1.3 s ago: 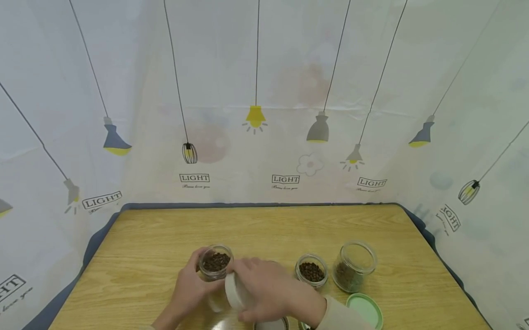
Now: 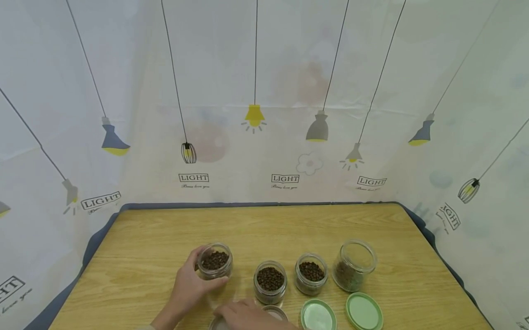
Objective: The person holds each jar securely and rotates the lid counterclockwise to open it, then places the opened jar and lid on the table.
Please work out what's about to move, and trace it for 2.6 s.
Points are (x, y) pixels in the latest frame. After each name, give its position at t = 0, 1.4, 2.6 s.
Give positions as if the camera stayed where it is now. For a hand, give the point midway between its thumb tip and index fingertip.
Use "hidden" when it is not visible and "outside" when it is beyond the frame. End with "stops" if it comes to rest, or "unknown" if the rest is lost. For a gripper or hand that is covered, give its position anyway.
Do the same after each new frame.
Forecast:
small glass jar of coffee beans: (215, 263) (216, 266) (224, 285)
left hand: (223, 254) (224, 258) (232, 278)
right hand: (219, 319) (223, 316) (252, 303)

